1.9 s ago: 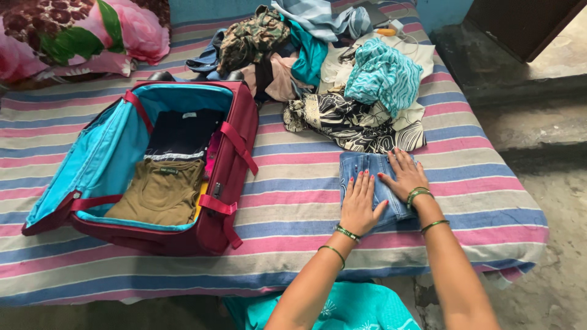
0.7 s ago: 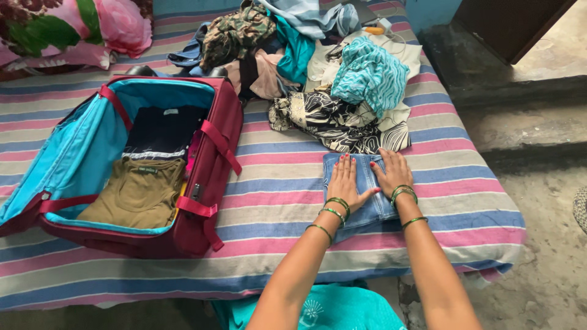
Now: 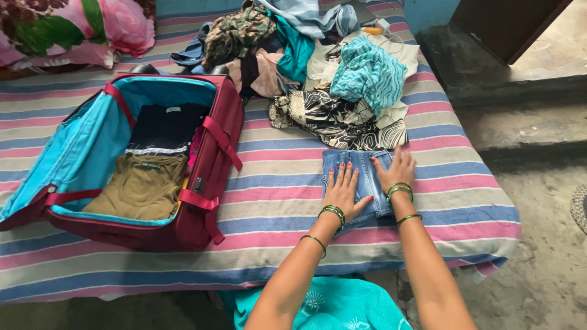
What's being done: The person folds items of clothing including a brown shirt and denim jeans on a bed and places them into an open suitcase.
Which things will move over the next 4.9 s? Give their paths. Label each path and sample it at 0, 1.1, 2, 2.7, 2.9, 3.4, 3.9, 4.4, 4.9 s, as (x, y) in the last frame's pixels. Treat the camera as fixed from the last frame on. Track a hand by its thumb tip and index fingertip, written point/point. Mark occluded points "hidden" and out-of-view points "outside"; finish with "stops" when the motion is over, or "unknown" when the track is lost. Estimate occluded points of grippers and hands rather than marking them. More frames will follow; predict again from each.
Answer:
folded blue denim jeans: (361, 185) (347, 179) (285, 197) (296, 196) (295, 196) (291, 196) (289, 197) (286, 199) (292, 197)
left hand: (371, 198)/(354, 168) (258, 191)/(281, 184) (243, 194)/(262, 185) (259, 184)/(259, 203) (260, 183)/(252, 201) (250, 183)/(255, 202) (248, 184)/(256, 202) (248, 186)/(256, 204) (260, 199)/(264, 196)
right hand: (373, 161)/(398, 145) (356, 155)/(374, 155) (283, 196)/(289, 175) (261, 230)/(248, 213) (260, 243)/(247, 229) (266, 197)/(261, 176) (281, 177)/(299, 154) (300, 193)/(321, 168) (320, 190)/(321, 194)

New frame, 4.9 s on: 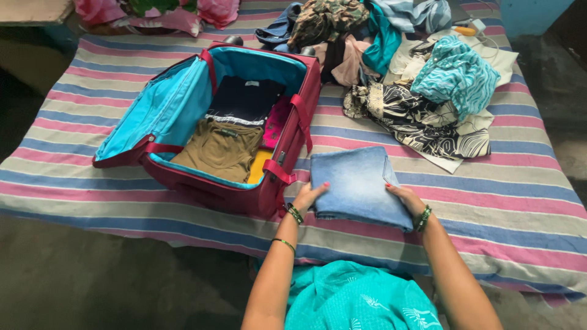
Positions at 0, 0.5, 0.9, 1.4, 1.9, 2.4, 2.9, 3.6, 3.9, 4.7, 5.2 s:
folded blue denim jeans: (356, 188) (354, 188) (348, 176) (227, 101) (230, 130) (221, 130) (229, 140) (236, 142) (238, 142) (235, 143) (232, 144)
left hand: (325, 184)/(327, 182) (333, 195)/(324, 178) (334, 187)/(313, 164) (234, 134)/(229, 134) (242, 152)/(233, 154) (238, 154)/(218, 158) (243, 163)/(196, 147) (254, 178)/(232, 142) (251, 172)/(232, 140) (257, 180)/(232, 141) (255, 173)/(234, 142)
right hand: (388, 187)/(385, 191) (385, 195)/(382, 192) (384, 183)/(383, 177) (283, 103)/(283, 78) (264, 117)/(259, 101) (256, 123)/(251, 107) (267, 130)/(263, 117) (265, 144)/(268, 118) (278, 137)/(282, 129) (281, 133)/(276, 125) (253, 143)/(233, 123)

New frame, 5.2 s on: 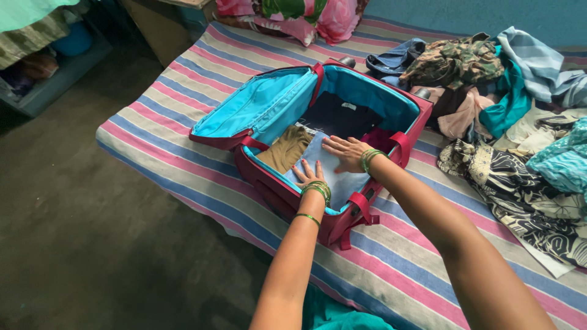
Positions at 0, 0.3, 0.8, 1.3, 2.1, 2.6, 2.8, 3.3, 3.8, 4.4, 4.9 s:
left hand: (327, 199)/(316, 162) (328, 193)/(318, 162) (329, 188)/(312, 154) (340, 202)/(311, 160) (344, 193)/(306, 153) (339, 196)/(310, 152) (338, 198)/(309, 153) (342, 178)/(300, 152) (340, 179)/(299, 155) (335, 176)/(297, 155) (341, 177)/(305, 148)
right hand: (336, 170)/(323, 144) (337, 177)/(324, 148) (323, 168)/(316, 143) (320, 171)/(315, 148) (315, 165)/(311, 140) (319, 165)/(320, 136) (320, 167)/(329, 135) (326, 152)/(337, 134) (326, 155)/(337, 142) (326, 156)/(337, 144) (322, 158)/(324, 134)

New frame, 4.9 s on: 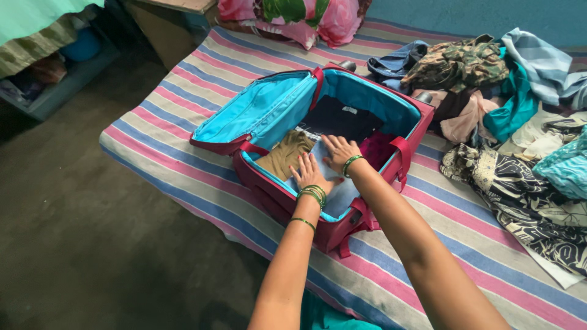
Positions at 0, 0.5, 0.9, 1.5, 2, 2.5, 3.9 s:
left hand: (343, 181)/(308, 152) (347, 190)/(311, 158) (346, 190)/(306, 157) (347, 193)/(309, 158) (347, 192)/(313, 159) (353, 187)/(325, 151) (349, 166)/(340, 147)
right hand: (325, 161)/(326, 137) (318, 166)/(317, 145) (319, 167)/(315, 145) (317, 169)/(309, 151) (318, 167)/(317, 141) (352, 169)/(354, 158) (450, 248)/(471, 229)

